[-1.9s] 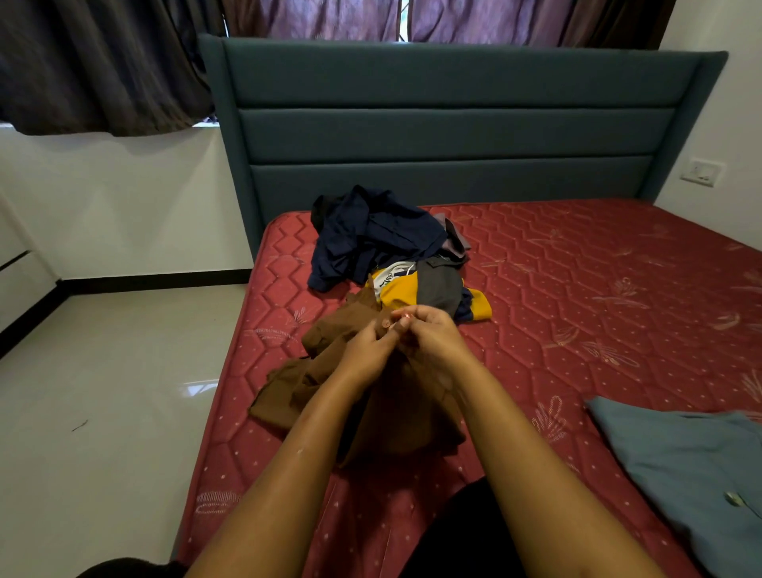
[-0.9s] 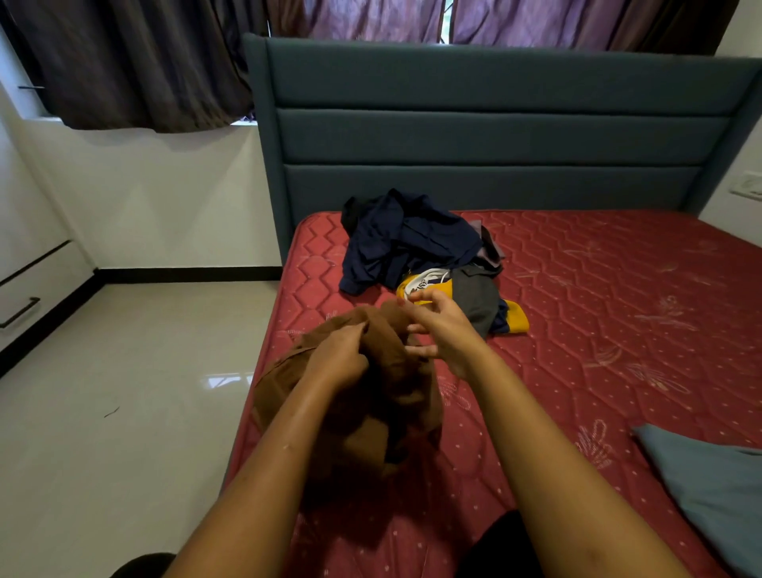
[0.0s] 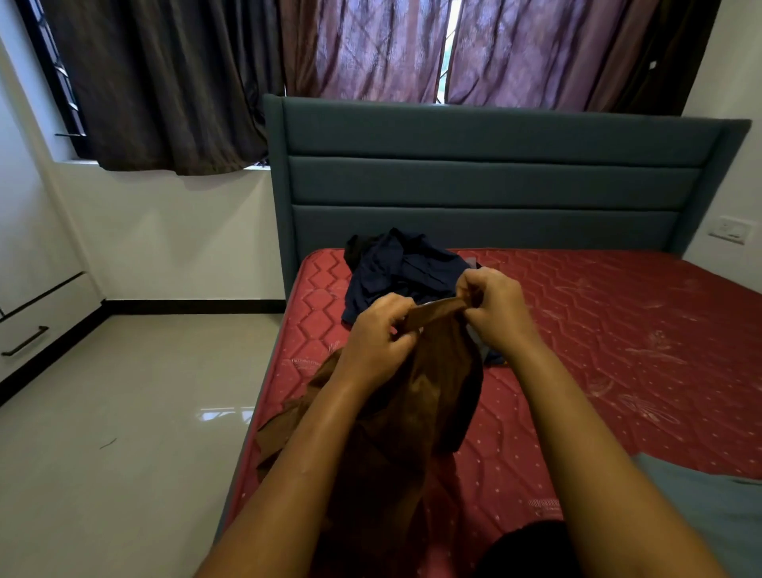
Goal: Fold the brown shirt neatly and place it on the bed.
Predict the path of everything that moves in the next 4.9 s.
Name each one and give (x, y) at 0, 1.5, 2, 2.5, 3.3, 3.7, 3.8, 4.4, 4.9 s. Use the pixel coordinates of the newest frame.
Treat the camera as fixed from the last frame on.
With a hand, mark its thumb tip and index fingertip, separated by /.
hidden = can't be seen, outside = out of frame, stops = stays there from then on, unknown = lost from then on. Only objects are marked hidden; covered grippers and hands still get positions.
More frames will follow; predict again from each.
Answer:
brown button-up shirt: (393, 423) (401, 425) (396, 432) (391, 442) (379, 437) (391, 433) (391, 432) (385, 444) (377, 426)
left hand: (415, 324)/(418, 324) (429, 302)/(419, 328) (422, 341)/(419, 331) (417, 301)/(425, 298) (387, 269)/(399, 265) (405, 312)/(434, 298) (408, 317)/(429, 313) (394, 352)/(387, 343) (357, 280)/(355, 272)
right hand: (474, 309)/(464, 305) (446, 326)/(441, 329) (456, 330)/(439, 330) (408, 336)/(418, 329) (403, 353)/(420, 345) (430, 323)/(427, 311) (423, 314)/(420, 303) (461, 348)/(472, 354) (450, 336)/(463, 333)

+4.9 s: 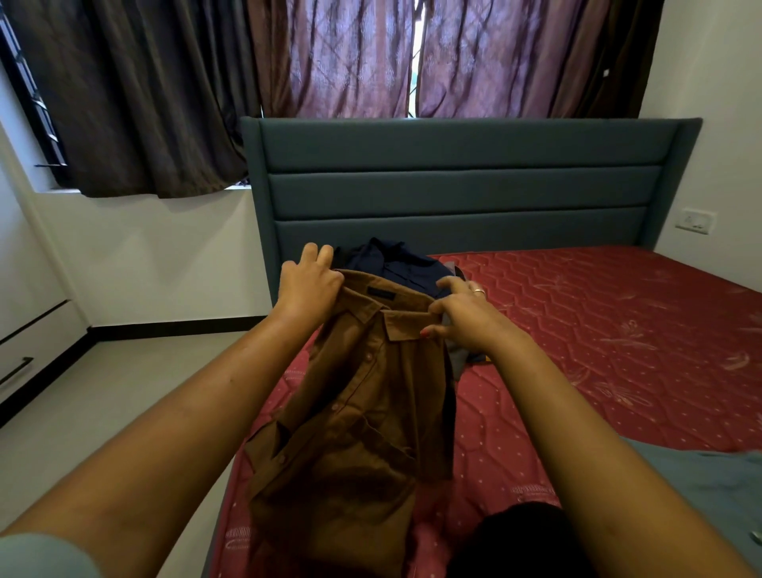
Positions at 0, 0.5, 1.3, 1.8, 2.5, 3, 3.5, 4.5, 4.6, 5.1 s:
brown button-up shirt: (357, 423) (360, 420) (364, 426) (361, 410) (355, 370) (411, 261) (381, 409) (387, 441) (387, 439) (382, 422)
left hand: (332, 287)/(330, 280) (352, 308)/(332, 290) (370, 306)/(348, 304) (350, 272)/(353, 254) (367, 231)/(364, 217) (325, 117)/(306, 111) (361, 349)/(385, 348) (365, 441)/(376, 426) (359, 420)/(369, 401) (335, 345)/(327, 338)
right hand: (421, 334)/(434, 330) (414, 296)/(431, 281) (470, 306)/(447, 306) (429, 324)/(420, 321) (422, 388)/(423, 381) (541, 134)/(525, 132) (384, 330)/(389, 333) (416, 452)/(411, 434) (403, 433)/(400, 426) (402, 382)/(396, 374)

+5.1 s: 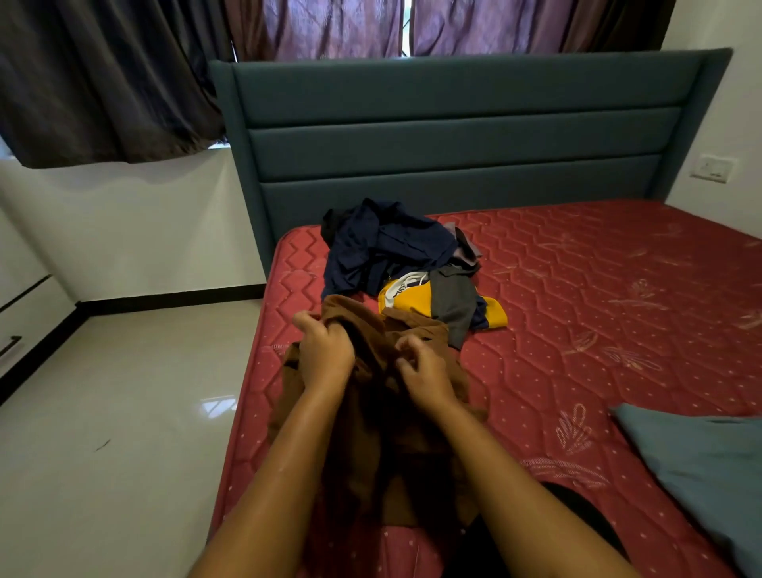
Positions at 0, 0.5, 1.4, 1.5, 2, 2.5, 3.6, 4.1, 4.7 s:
brown button-up shirt: (379, 405) (389, 350) (380, 373) (382, 386) (380, 128) (399, 319) (401, 360) (404, 365) (405, 366)
left hand: (324, 324)/(315, 316) (307, 238)/(300, 197) (270, 265)/(304, 293) (275, 291)/(310, 314) (250, 41)/(302, 56) (292, 384)/(294, 364) (492, 454)/(496, 413) (493, 456)/(520, 440) (525, 436)/(520, 428)
right hand: (401, 360)/(393, 352) (472, 257)/(468, 241) (414, 281)/(417, 280) (434, 329)/(430, 326) (604, 36)/(585, 3) (556, 371)/(530, 364) (531, 439)/(525, 437) (542, 420)/(553, 408) (542, 400)/(537, 376)

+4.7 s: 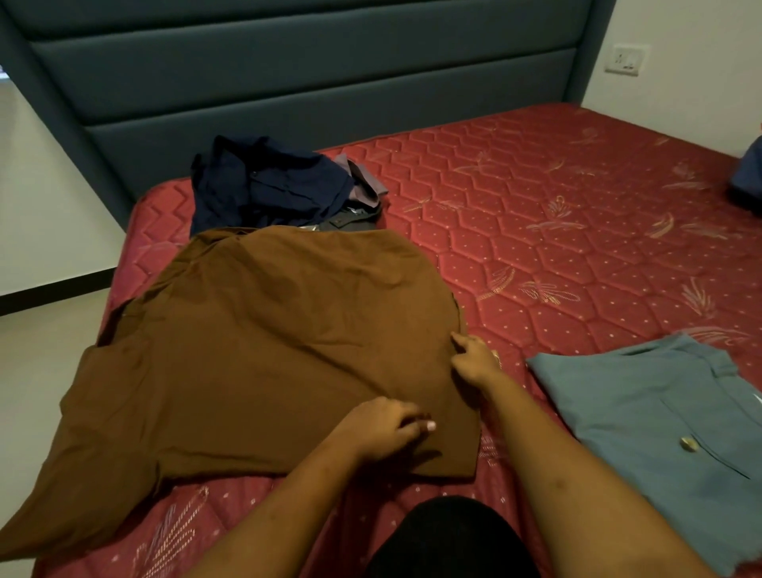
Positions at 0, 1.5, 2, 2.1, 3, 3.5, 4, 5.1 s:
brown button-up shirt: (286, 358) (233, 363) (163, 383) (170, 389) (230, 369) (219, 361) (282, 340) (255, 329)
left hand: (431, 423)/(429, 407) (19, 498)/(33, 492) outside outside (14, 454)/(22, 452) outside (128, 414)/(90, 401) (119, 361)/(121, 341)
right hand: (456, 362)/(451, 333) (114, 530)/(139, 461) outside outside (75, 564)/(104, 451) (163, 278)/(154, 276) (219, 388)/(218, 373) (237, 295)/(231, 269)

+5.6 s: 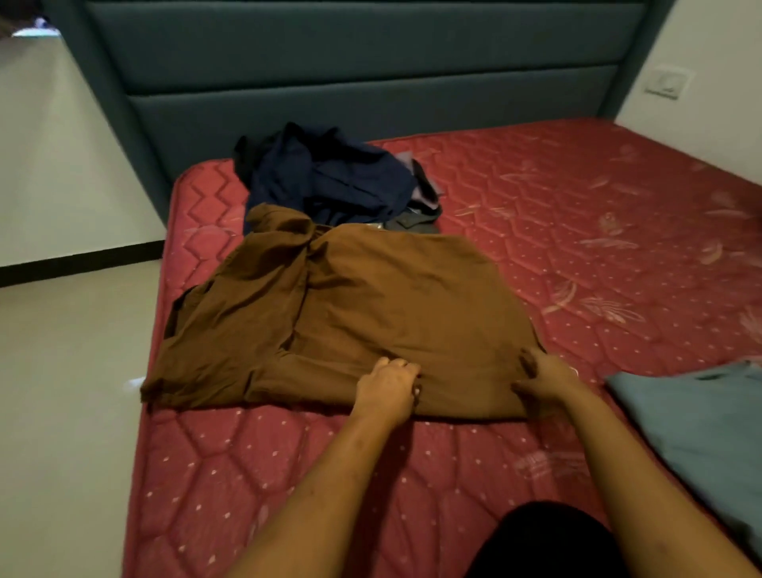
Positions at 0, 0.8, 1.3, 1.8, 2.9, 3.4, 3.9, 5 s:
brown button-up shirt: (351, 322) (368, 310) (364, 317) (387, 376) (397, 374) (366, 394) (354, 392) (373, 383)
left hand: (416, 385)/(418, 370) (471, 363)/(454, 321) (377, 367)/(385, 337) (408, 504)/(430, 457) (225, 432)/(211, 417) (121, 482)/(125, 494) (185, 442)/(173, 409) (454, 340)/(447, 307)
right hand: (512, 392)/(521, 364) (524, 316)/(539, 308) (550, 355)/(527, 326) (601, 450)/(570, 409) (305, 417)/(302, 372) (266, 465)/(267, 403) (389, 389)/(397, 345) (502, 295)/(501, 293)

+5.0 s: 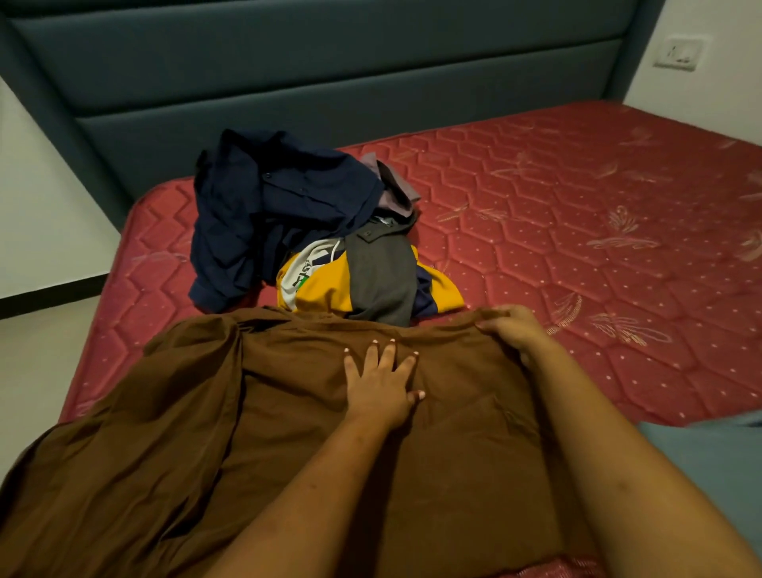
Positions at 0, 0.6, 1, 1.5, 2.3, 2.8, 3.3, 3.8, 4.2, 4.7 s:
brown button-up shirt: (321, 441) (316, 438) (271, 433) (259, 439) (290, 436) (322, 434) (332, 417) (305, 421) (297, 434) (300, 450)
yellow, grey and navy clothing: (363, 277) (358, 273) (335, 203) (338, 270) stops
left hand: (421, 380)/(414, 338) (329, 371)/(332, 362) (280, 324)/(262, 298) (184, 352)/(195, 342) (224, 311)/(232, 295) (374, 355)/(374, 307) (363, 316)/(359, 291) (459, 466)/(455, 419) (474, 424)/(495, 412) (417, 444)/(427, 406)
right hand: (481, 319)/(481, 317) (307, 331)/(337, 264) (310, 212)/(322, 164) (289, 323)/(299, 314) (417, 332)/(399, 324) (499, 308)/(494, 302) (399, 356)/(394, 336) (570, 448)/(588, 451) (553, 454)/(554, 426) (485, 427)/(468, 396)

